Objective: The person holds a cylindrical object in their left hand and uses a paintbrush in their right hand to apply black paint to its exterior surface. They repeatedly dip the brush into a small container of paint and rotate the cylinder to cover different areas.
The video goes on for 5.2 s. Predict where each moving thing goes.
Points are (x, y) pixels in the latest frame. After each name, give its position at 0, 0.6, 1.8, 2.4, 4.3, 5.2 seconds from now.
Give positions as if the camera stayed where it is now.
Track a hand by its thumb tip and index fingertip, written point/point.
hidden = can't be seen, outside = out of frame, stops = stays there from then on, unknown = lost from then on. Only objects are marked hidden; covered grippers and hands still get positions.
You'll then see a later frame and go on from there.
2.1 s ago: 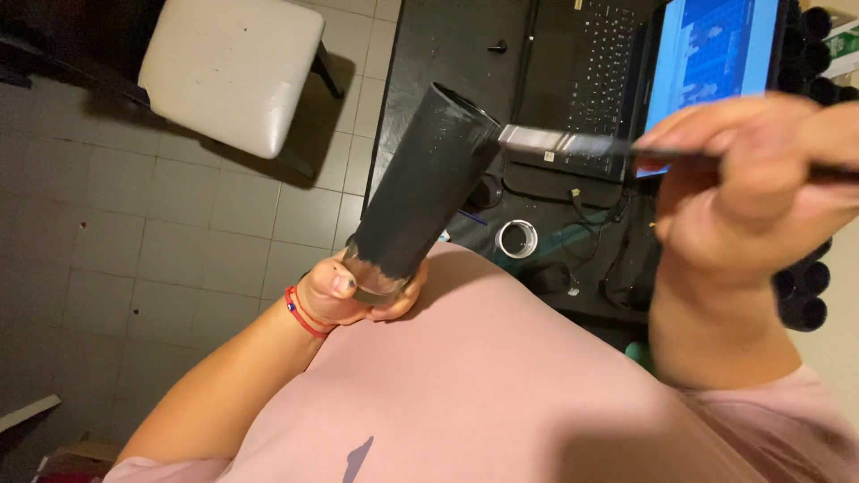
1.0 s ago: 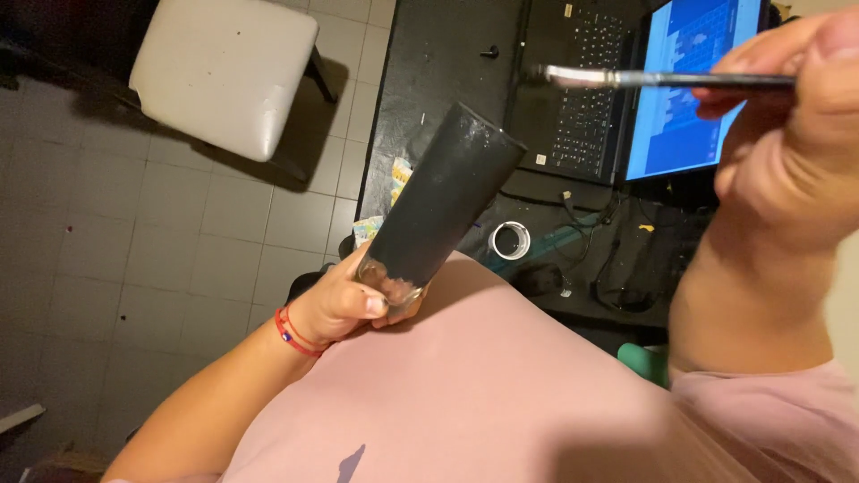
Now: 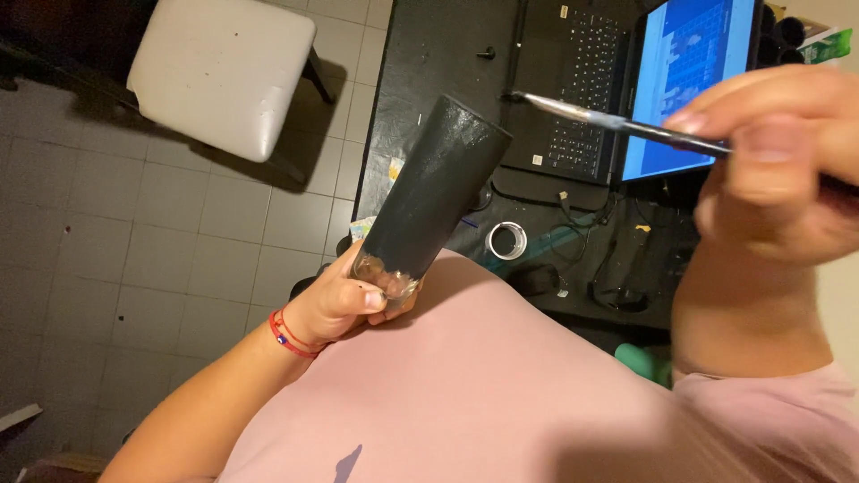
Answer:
tall black-painted glass: (429, 200) (422, 200) (255, 165) (52, 82) outside (293, 129)
black-handled paintbrush: (691, 142) (669, 173) (545, 441) (452, 424) (603, 199) (504, 176)
left hand: (385, 304)/(394, 289) (378, 301)/(393, 283) (149, 273)/(249, 185) outside/(68, 252) (111, 144)/(217, 181) (316, 229)/(327, 235)
right hand: (760, 116)/(730, 179) (698, 164)/(681, 178) outside/(587, 470) outside/(471, 475) (619, 285)/(611, 242) (496, 173)/(498, 173)

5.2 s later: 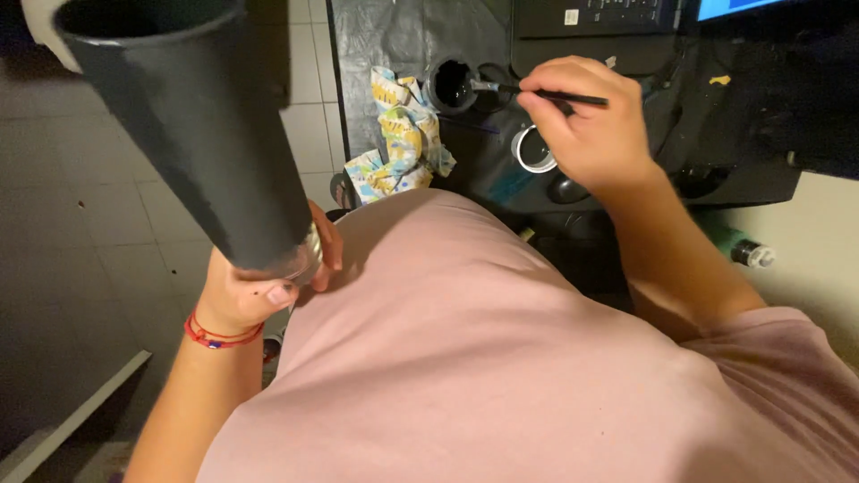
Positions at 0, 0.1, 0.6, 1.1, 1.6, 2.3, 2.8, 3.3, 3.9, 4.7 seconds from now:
tall black-painted glass: (208, 141) (186, 137) (199, 157) (194, 185) (265, 148) (265, 155) (271, 163) (279, 148) (282, 149) (303, 152)
black-handled paintbrush: (534, 93) (516, 90) (471, 82) (498, 49) (714, 65) (559, 356) (616, 374) (657, 320) (591, 420) (670, 248)
left hand: (294, 287)/(315, 259) (290, 278)/(307, 268) (291, 283)/(307, 271) (282, 309)/(303, 286) (311, 299)/(371, 261) (345, 336)/(365, 295) (363, 323)/(334, 329) (370, 308)/(339, 320) (377, 289)/(332, 321) (383, 289)/(325, 317)
right hand: (522, 89)/(525, 90) (502, 89)/(507, 87) (451, 82)/(454, 76) (489, 47)/(495, 49) (826, 63)/(820, 55) (564, 371)/(584, 375) (635, 403)/(645, 370) (643, 364)/(675, 341) (508, 385)/(505, 377) unknown

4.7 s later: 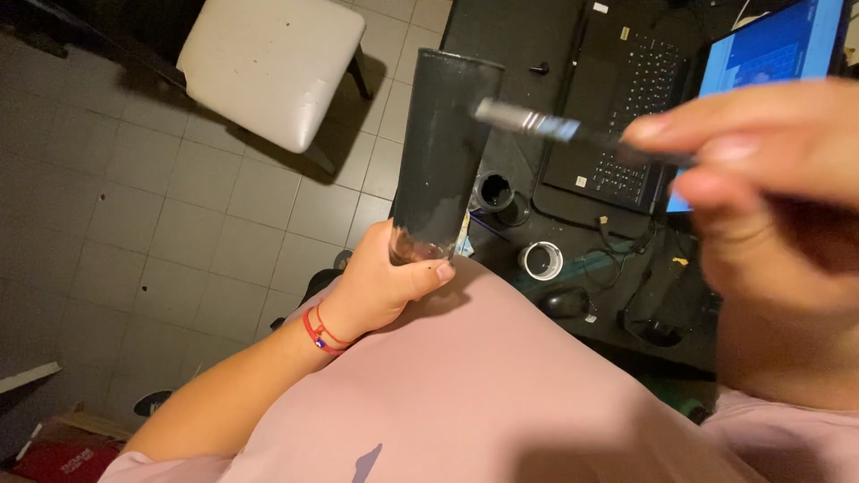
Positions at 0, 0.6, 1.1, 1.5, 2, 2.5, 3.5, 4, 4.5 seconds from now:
tall black-painted glass: (440, 158) (446, 168) (449, 174) (455, 183) (441, 181) (434, 180) (414, 201) (409, 186) (408, 176)
black-handled paintbrush: (671, 157) (692, 108) (714, 146) (713, 150) (670, 213) (671, 205) (719, 195) (656, 274) (631, 273)
left hand: (446, 270)/(398, 275) (446, 282)/(405, 292) (438, 294)/(415, 299) (428, 303)/(432, 298) (401, 293)/(437, 287) (378, 292)/(431, 300) (356, 315)/(411, 321) (349, 298)/(407, 315) (344, 280)/(402, 307)
right hand: (696, 178)/(725, 166) (695, 134)/(739, 124) (733, 141)/(777, 129) (778, 170)/(822, 147) (678, 247)/(696, 235) (696, 230)/(730, 225) (719, 188)/(741, 197) (636, 283)/(662, 261) (616, 278)/(625, 239)

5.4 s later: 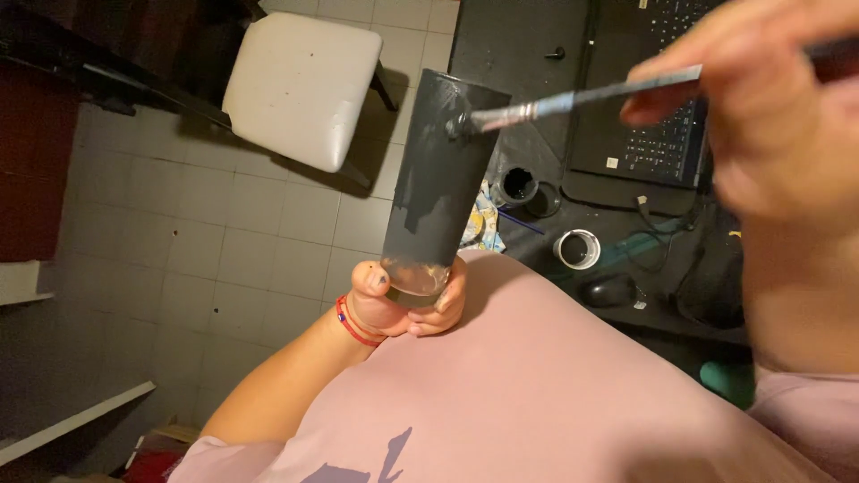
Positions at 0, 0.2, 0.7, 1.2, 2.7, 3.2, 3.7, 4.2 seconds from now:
tall black-painted glass: (440, 186) (434, 187) (434, 180) (421, 175) (434, 165) (438, 168) stops
black-handled paintbrush: (664, 81) (659, 79) (656, 87) (606, 183) (629, 232) (616, 302) (611, 309) (625, 293)
left hand: (385, 291)/(439, 305) (381, 293)/(435, 307) (383, 287)/(437, 303) (375, 282)/(432, 297) (401, 276)/(454, 281) (409, 275)/(427, 279) (403, 271)/(444, 274) (416, 283)/(433, 282)
right hand: (719, 41)/(666, 74) (748, 8)/(688, 61) (685, 50)/(706, 30) (613, 210)/(610, 187) (627, 268)/(588, 240) (581, 307)/(567, 283) (597, 308)/(574, 287) (591, 284)/(583, 271)

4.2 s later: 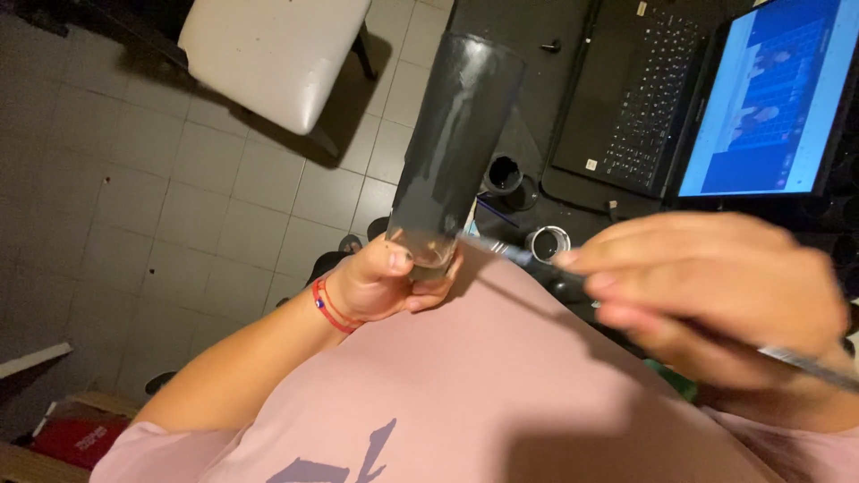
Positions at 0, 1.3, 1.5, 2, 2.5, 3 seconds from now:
tall black-painted glass: (454, 154) (470, 163) (473, 164) (467, 153) (465, 141) (469, 137)
black-handled paintbrush: (644, 305) (701, 233) (708, 258) (604, 328) (572, 312) (552, 304)
left hand: (412, 270)/(425, 271) (460, 280)/(418, 289) (463, 273)/(421, 276) (470, 256)/(430, 271) (465, 245)/(431, 247) (469, 236)/(435, 239)
right hand: (610, 291)/(601, 277) (643, 252)/(638, 253) (651, 243)/(642, 229) (576, 319)/(577, 303) (542, 297)/(550, 295) (536, 289)/(538, 291)

